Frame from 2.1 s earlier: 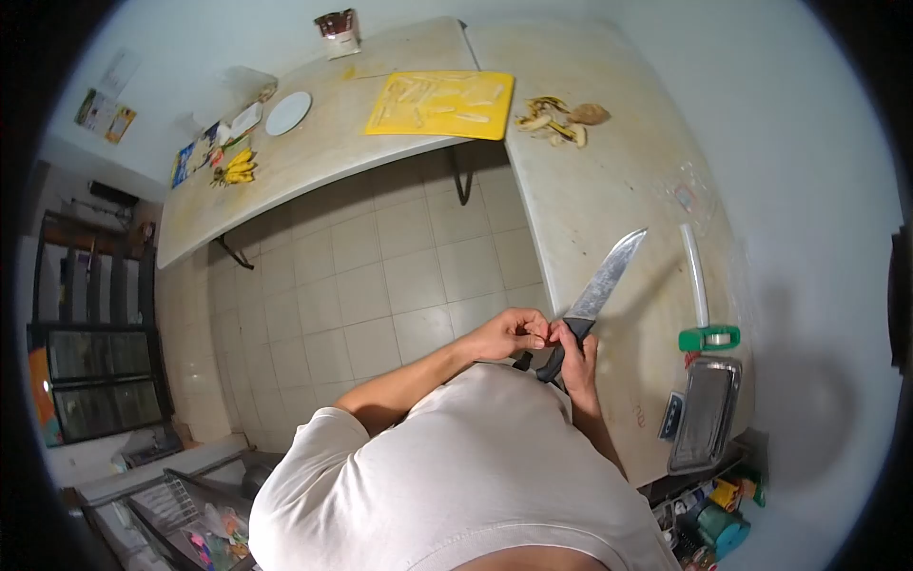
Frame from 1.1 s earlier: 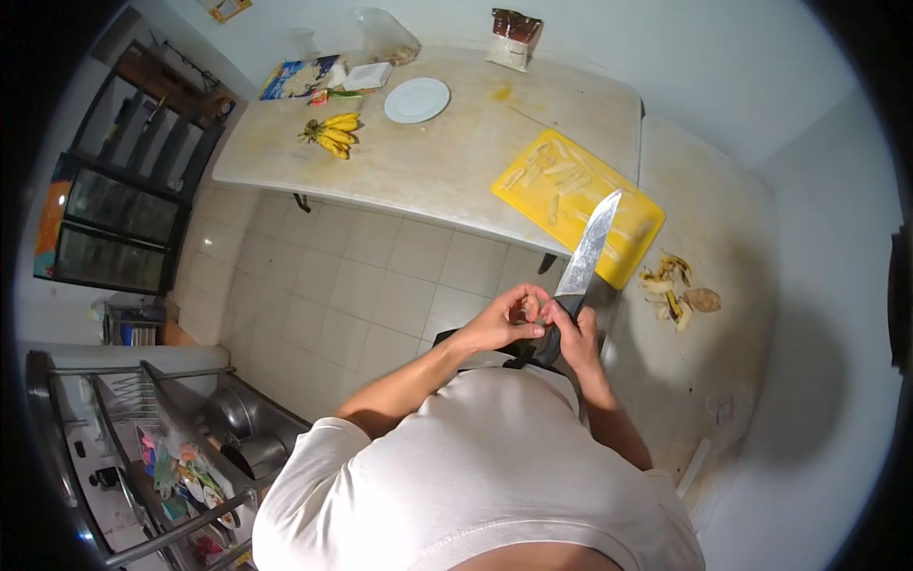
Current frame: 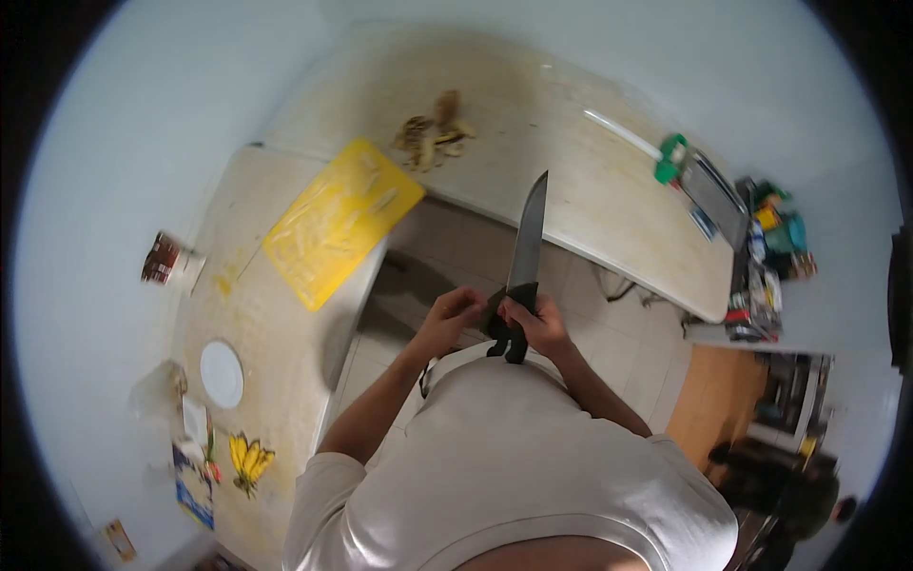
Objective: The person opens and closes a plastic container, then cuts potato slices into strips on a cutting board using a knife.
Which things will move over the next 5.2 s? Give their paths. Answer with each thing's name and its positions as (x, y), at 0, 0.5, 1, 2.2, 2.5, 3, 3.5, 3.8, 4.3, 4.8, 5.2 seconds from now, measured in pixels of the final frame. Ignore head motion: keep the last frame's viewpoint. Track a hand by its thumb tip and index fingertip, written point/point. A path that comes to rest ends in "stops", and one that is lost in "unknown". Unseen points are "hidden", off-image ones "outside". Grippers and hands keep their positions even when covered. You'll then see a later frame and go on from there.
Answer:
kitchen knife with black handle: (526, 263) (635, 299) (698, 337) (814, 305) (831, 288) (825, 278) (822, 279) (820, 280) (821, 279) (833, 283) (835, 285)
teal lidded container half full of granules: (789, 233) (789, 233) (789, 233) (789, 233) (789, 233) (789, 233) (787, 226) (788, 226) (794, 217) (832, 227) (847, 247)
round teal screw lid: (797, 230) (797, 230) (797, 230) (797, 230) (797, 230) (797, 230) (793, 222) (793, 221) (798, 209) (838, 206) (856, 220)
left hand: (480, 308)/(483, 306) (599, 347)/(603, 341) (668, 369)/(669, 366) (779, 345)/(777, 338) (787, 320)/(786, 315) (798, 249)/(805, 234) (787, 235)/(793, 217) (787, 235)/(794, 216) (798, 223)/(796, 202) (841, 221)/(837, 201) (857, 235)/(852, 221)
right hand: (505, 303)/(504, 313) (628, 338)/(627, 344) (696, 367)/(694, 370) (813, 324)/(810, 327) (827, 300)/(824, 305) (821, 291)/(820, 293) (819, 291)/(817, 293) (817, 293)/(815, 295) (818, 291)/(816, 293) (828, 292)/(825, 296) (829, 293)/(827, 298)

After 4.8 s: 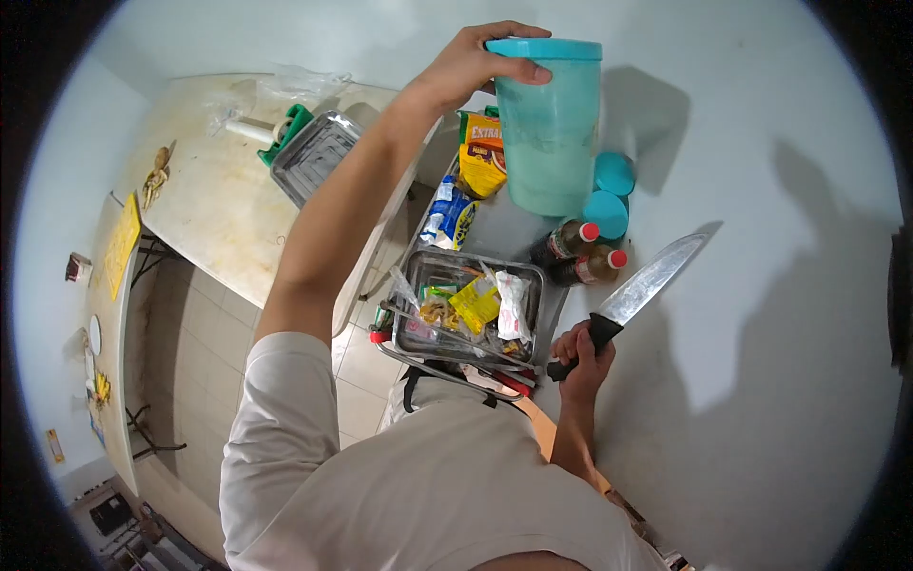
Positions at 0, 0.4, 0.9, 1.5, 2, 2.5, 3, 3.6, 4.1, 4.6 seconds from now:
kitchen knife with black handle: (625, 303) (616, 311) (630, 317) (624, 317) (615, 318) (613, 320) (617, 314) (613, 300) (604, 297) (603, 306)
teal lidded container half full of granules: (549, 126) (548, 153) (592, 238) (530, 207) (494, 219) (528, 198) (542, 185) (563, 182) stops
round teal screw lid: (545, 49) (536, 19) (614, 85) (506, 20) (481, 47) (530, 42) (553, 134) (570, 170) stops
left hand: (546, 84)/(545, 40) (509, 62)/(530, 37) (571, 266)/(646, 34) (374, 129)/(508, 55) (349, 107)/(481, 63) (414, 95)/(524, 77) (545, 177)/(556, 119) (564, 197)/(568, 154) (565, 217)/(622, 224) (579, 217)/(632, 224)
right hand: (582, 329)/(576, 338) (574, 333)/(569, 345) (576, 346)/(568, 354) (571, 351)/(566, 355) (571, 350)/(565, 354) (569, 349)/(564, 354) (574, 341)/(567, 345) (573, 328)/(569, 332) stops

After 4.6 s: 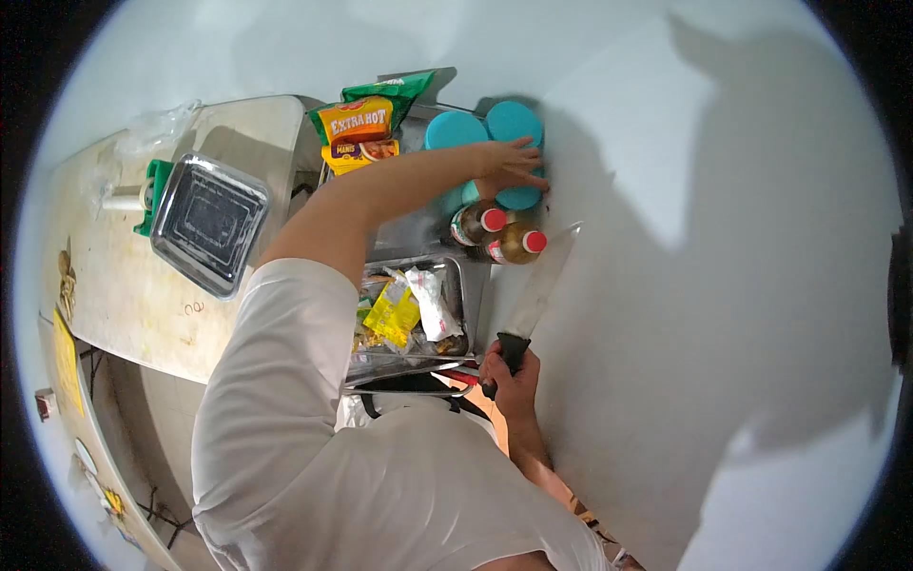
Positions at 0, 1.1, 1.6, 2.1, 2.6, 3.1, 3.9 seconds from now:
kitchen knife with black handle: (525, 314) (565, 314) (570, 380) (542, 365) (494, 315) (385, 346) (181, 346)
teal lidded container of white powder: (509, 186) (446, 388) (417, 525) (362, 469) (303, 478) (236, 408) (166, 408)
left hand: (481, 193)/(547, 187) (354, 503)/(619, 194) outside/(250, 550) (304, 550)/(312, 406) (355, 510)/(191, 438) (261, 409)/(204, 401) (194, 450)/(176, 423)
right hand: (488, 352)/(489, 353) (521, 454)/(476, 349) (458, 509)/(457, 460) (475, 518)/(425, 439) (436, 435)/(442, 433) (372, 412)/(378, 408) (170, 424)/(173, 414)

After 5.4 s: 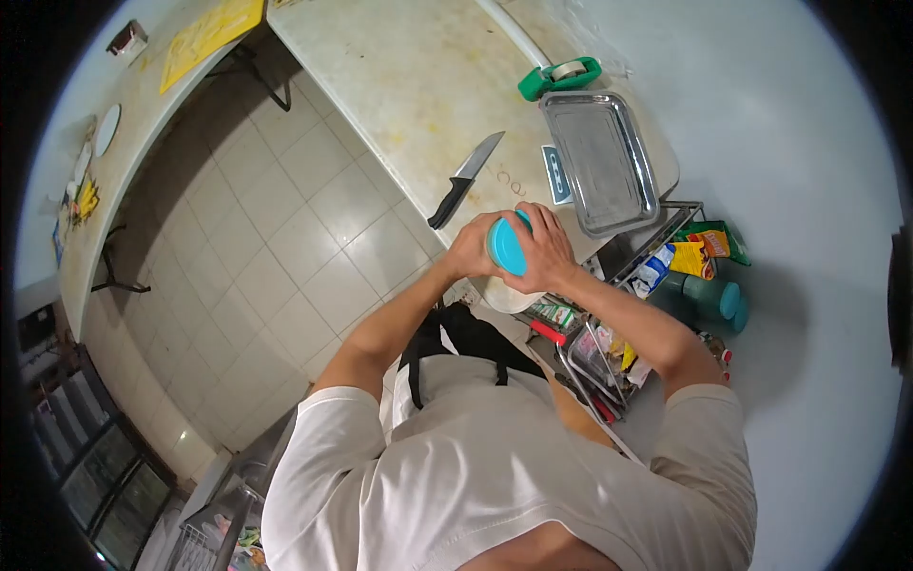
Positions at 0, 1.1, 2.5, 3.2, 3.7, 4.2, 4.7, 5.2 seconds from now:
teal lidded container of white powder: (509, 246) (653, 424) outside outside (707, 429) (775, 364) (798, 369) (807, 377)
left hand: (510, 266)/(509, 217) (541, 301)/(575, 275) (522, 416)/(540, 297) (544, 400)/(588, 294) (599, 319)/(611, 338) (600, 308)/(597, 298) (607, 342)/(603, 338) (612, 318)/(609, 313)
right hand: (507, 269)/(509, 212) (638, 432)/(699, 376) (662, 472)/(762, 387) (654, 502)/(761, 441) (655, 419)/(715, 372) (711, 329)/(743, 306) (731, 340)/(759, 318) (768, 357)/(791, 346)

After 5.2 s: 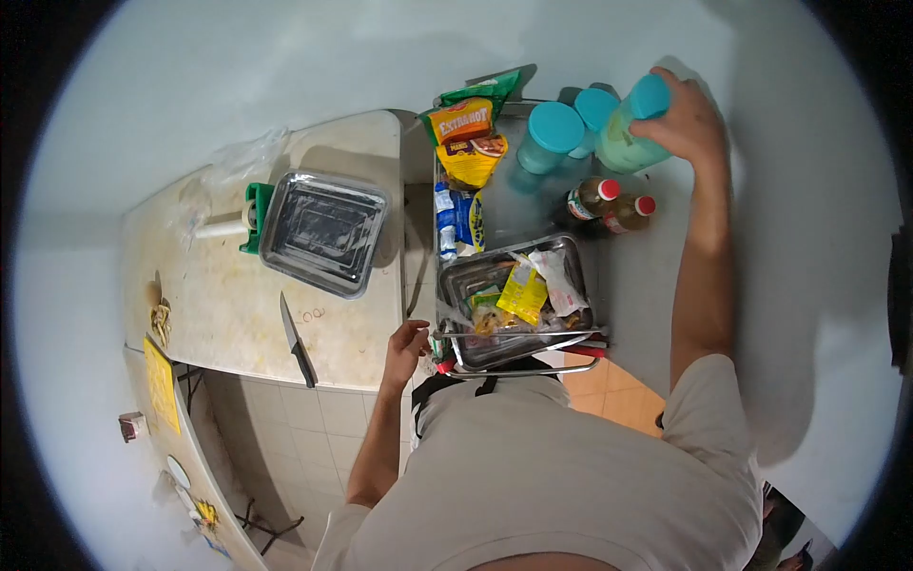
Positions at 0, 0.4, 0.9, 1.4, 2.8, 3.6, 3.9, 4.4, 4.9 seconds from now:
teal lidded container half full of granules: (549, 137) (549, 137) (549, 137) (543, 139) (541, 133) (541, 133) (541, 133) (538, 141) (526, 164)
teal lidded container of white powder: (635, 126) (609, 146) (588, 160) (598, 166) stops
round teal screw lid: (555, 126) (555, 126) (555, 126) (549, 127) (547, 124) (547, 124) (547, 124) (546, 126) (537, 150)
yellow sauce pouch: (472, 160) (472, 160) (472, 160) (472, 160) (466, 181) (474, 166) (474, 159) stops
left hand: (426, 332)/(429, 326) (444, 318)/(447, 309) (435, 325)/(437, 317) (412, 341)/(412, 333) (407, 365)/(406, 358) (408, 361)/(408, 354) (408, 366)/(407, 361) stops
right hand: (642, 127)/(656, 67) (607, 161)/(622, 106) (585, 176)/(611, 123) (527, 143)/(544, 98) (486, 179)/(490, 170) (491, 175)/(502, 158) (527, 141)/(539, 109) (533, 152)/(534, 98) (531, 182)/(524, 107)

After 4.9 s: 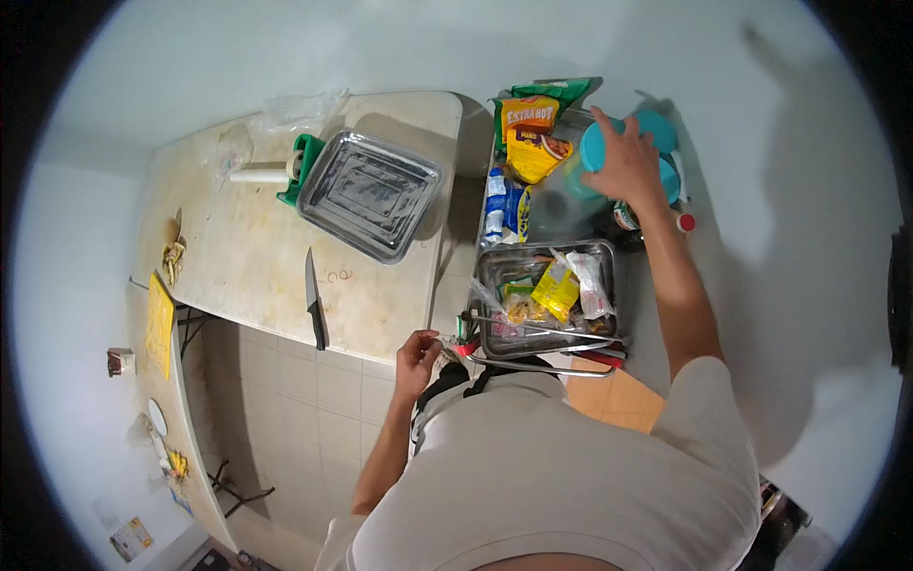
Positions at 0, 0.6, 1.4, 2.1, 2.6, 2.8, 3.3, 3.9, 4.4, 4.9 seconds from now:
teal lidded container half full of granules: (593, 160) (399, 376) (378, 439) (355, 440) (339, 436) (345, 441) (400, 466) (360, 516) (321, 402) (338, 418)
round teal screw lid: (606, 148) (407, 373) (356, 504) (334, 501) (330, 487) (332, 511) (308, 459) (476, 264) (293, 479) (311, 473)
left hand: (437, 345)/(438, 335) (361, 352)/(419, 328) (339, 372)/(399, 362) (315, 375)/(366, 359) (294, 392)/(343, 374) (316, 374)/(366, 380) (266, 376)/(293, 365) (223, 395)/(251, 386) (291, 364)/(335, 341) (304, 368)/(352, 359)
right hand: (595, 177)/(600, 109) (386, 433)/(350, 372) (405, 498)/(332, 524) (373, 491)/(333, 526) (382, 477)/(313, 498) (367, 508)/(334, 537) (354, 482)/(286, 397) (515, 243)/(469, 221) (347, 487)/(257, 439) (364, 483)/(279, 441)

